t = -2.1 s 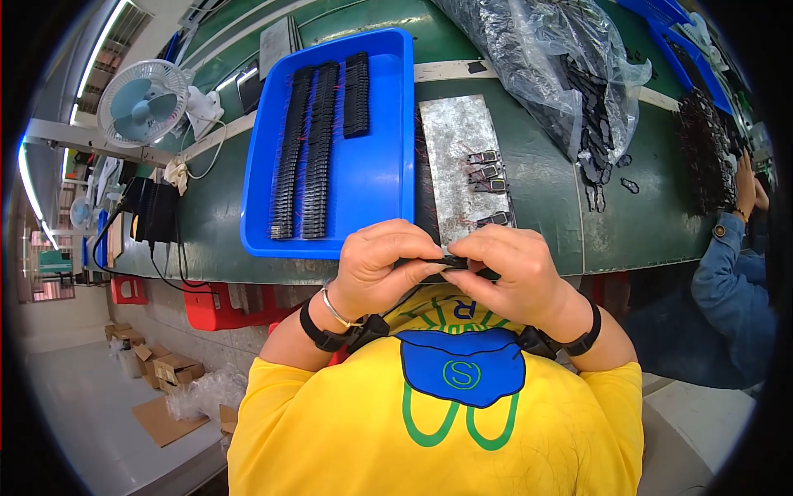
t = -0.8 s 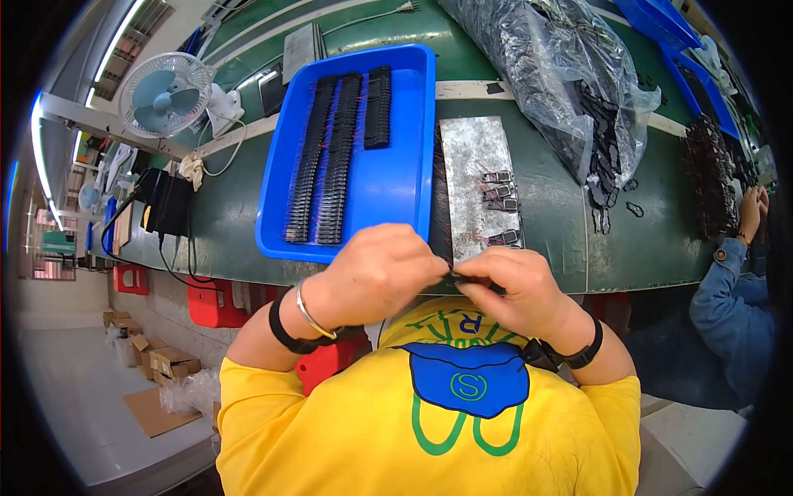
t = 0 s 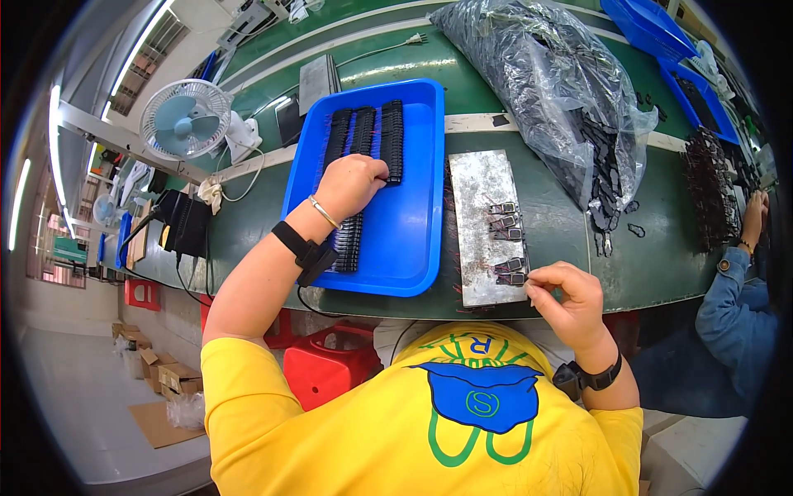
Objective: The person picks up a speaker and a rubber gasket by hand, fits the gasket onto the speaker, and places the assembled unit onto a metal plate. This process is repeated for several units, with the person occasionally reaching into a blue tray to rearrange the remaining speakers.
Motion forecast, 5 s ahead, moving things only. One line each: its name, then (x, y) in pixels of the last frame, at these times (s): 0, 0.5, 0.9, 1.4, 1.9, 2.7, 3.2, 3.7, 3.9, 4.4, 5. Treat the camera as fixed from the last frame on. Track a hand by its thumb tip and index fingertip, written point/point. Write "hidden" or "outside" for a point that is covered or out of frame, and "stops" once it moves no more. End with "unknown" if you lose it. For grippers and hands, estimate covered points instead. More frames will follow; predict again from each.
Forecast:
small black speaker unit: hidden (464, 274) (471, 298) (473, 294) (409, 206) (390, 180) stops
small black speaker unit: (512, 279) hidden hidden hidden hidden (511, 278) (510, 283) (503, 294) (497, 296) (497, 291) (495, 289)
left hand: (382, 184)/(383, 176) (440, 281)/(439, 270) (459, 304)/(462, 292) (455, 300)/(462, 288) (400, 215)/(404, 204) (384, 185)/(380, 177) (412, 262)/(417, 236) (480, 301)/(489, 284) (480, 302)/(488, 286) (485, 303)/(490, 293) (482, 296)/(484, 283)
right hand: (532, 290)/(533, 278) (483, 290)/(486, 266) (472, 307)/(480, 294) (470, 308)/(480, 289) (490, 286)/(493, 257) (532, 279)/(536, 263) (522, 293)/(527, 275) (507, 306)/(516, 287) (501, 307)/(510, 288) (504, 305)/(508, 285) (509, 302)/(510, 291)

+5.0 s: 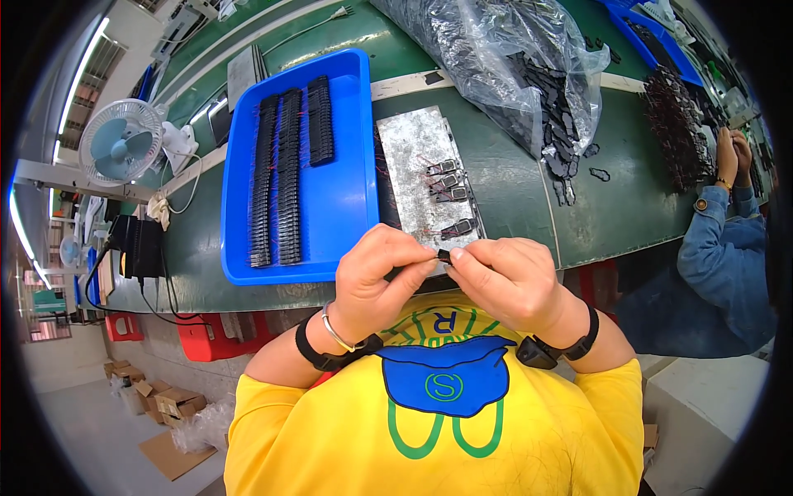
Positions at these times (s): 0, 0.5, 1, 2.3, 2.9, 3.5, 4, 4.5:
small black speaker unit: (445, 257) (449, 251) (451, 249) (464, 257) (432, 249) (418, 248) (419, 252) (445, 243)
black rubber gasket: (600, 174) (600, 174) (600, 174) (600, 174) (600, 174) (602, 189) (593, 193) (522, 224)
left hand: (431, 267)/(430, 253) (441, 257)/(442, 240) (439, 244)/(442, 238) (430, 246)/(435, 248) (398, 239)/(404, 240) (385, 240)/(391, 241) (386, 243)/(393, 244) (412, 235)/(417, 239)
right hand: (463, 269)/(460, 257) (466, 263)/(461, 252) (469, 262)/(465, 251) (463, 274)/(478, 239) (590, 205)/(598, 192) (598, 198)/(606, 188) (596, 204)/(598, 189) (529, 239)/(532, 215)

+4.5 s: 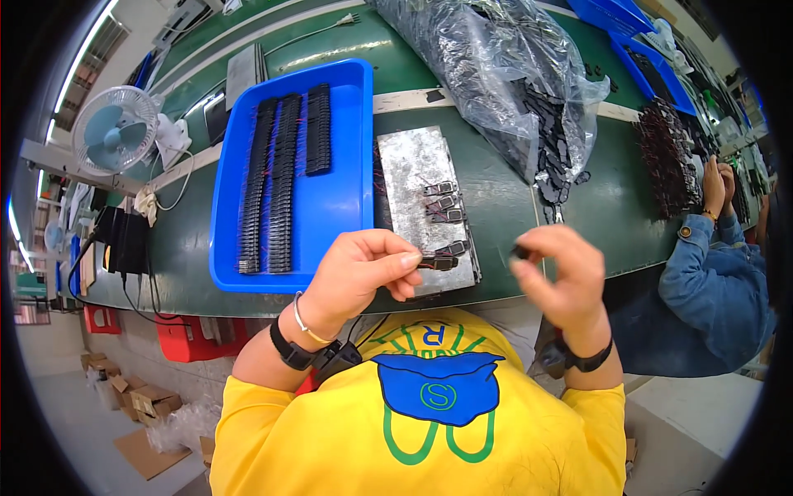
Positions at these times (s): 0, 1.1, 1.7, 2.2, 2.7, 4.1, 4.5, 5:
small black speaker unit: (440, 263) (438, 272) (431, 276) (428, 282) (426, 288) (431, 291) (428, 295) (411, 298)
black rubber gasket: (520, 252) (431, 269) hidden hidden hidden hidden hidden hidden
left hand: (408, 253)/(412, 257) (419, 262)/(431, 265) (423, 287)/(420, 272) (410, 287)/(406, 277) (415, 297)/(411, 280) (421, 296)/(416, 284) (417, 305)/(412, 286) (384, 291)/(392, 281)
right hand: (522, 263)/(527, 241) (461, 284)/(455, 262) (447, 281)/(446, 260) (437, 297)/(438, 271) (436, 300)/(441, 285) (440, 301)/(443, 287) (438, 303)/(440, 288) (427, 299)/(429, 288)

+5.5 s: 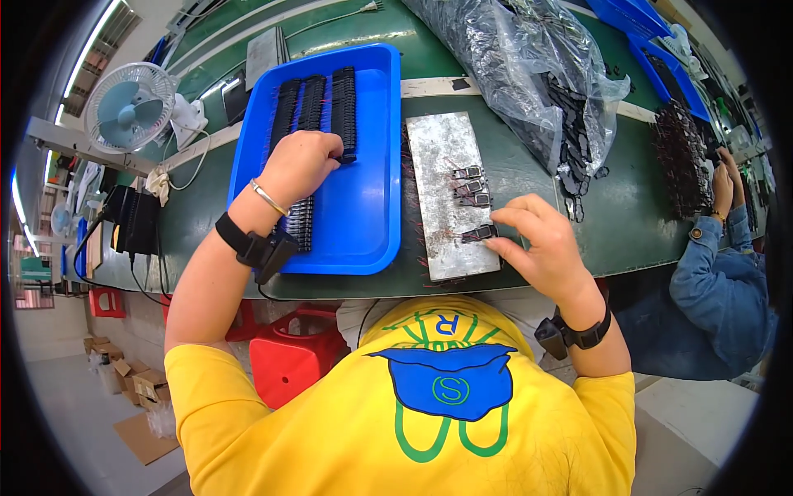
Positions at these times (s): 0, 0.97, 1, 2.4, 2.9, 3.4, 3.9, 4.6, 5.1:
small black speaker unit: (481, 233) (465, 266) (466, 266) (456, 261) (456, 260) (457, 261) (454, 256) (458, 249) (460, 243)
black rubber gasket: hidden hidden hidden hidden hidden hidden hidden (564, 184) (567, 201)
left hand: (334, 162)/(335, 154) (445, 280)/(451, 254) (445, 278)/(450, 253) (442, 264)/(438, 245) (446, 258)/(447, 239) (438, 245)/(445, 250) (438, 243)/(445, 250) unknown
right hand: (494, 240)/(500, 221) (471, 280)/(480, 256) (470, 279)/(479, 255) (468, 277)/(471, 260) (474, 279)/(470, 261) (475, 279)/(475, 261) (477, 274)/(480, 259) (559, 192)/(570, 182) (565, 215)/(570, 203)

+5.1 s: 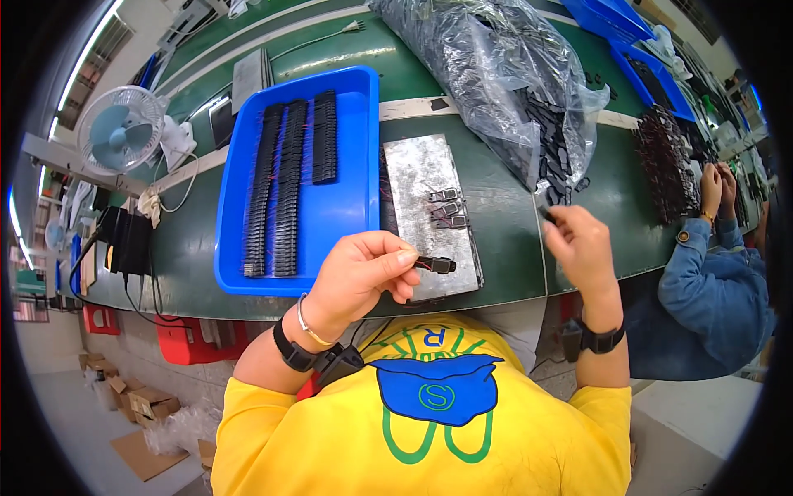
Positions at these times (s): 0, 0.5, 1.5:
black rubber gasket: (548, 216) (528, 244) (441, 272)
left hand: (405, 252)/(411, 255) (404, 252)/(411, 257) (418, 263)/(428, 266)
right hand: (546, 229)/(551, 218) (523, 259)/(525, 244) (458, 285)/(454, 263)

